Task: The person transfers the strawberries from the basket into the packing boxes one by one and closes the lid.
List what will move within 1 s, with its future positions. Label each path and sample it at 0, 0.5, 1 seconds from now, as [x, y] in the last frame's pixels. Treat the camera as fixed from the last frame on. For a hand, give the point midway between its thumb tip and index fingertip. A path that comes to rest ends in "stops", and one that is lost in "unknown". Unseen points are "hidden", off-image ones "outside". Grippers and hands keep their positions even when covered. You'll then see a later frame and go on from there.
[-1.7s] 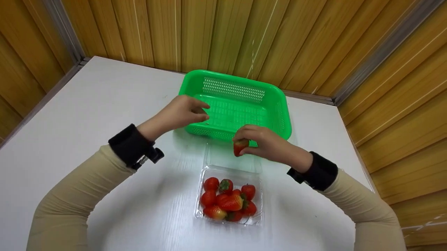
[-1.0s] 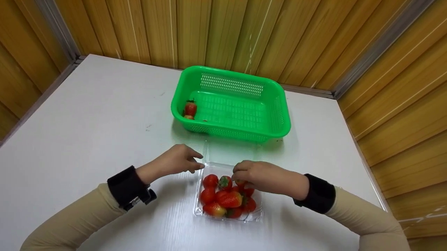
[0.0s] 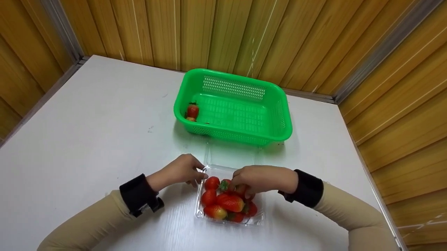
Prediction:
left hand: [209, 181] [209, 181] [207, 171]
right hand: [244, 198] [241, 190] [237, 184]

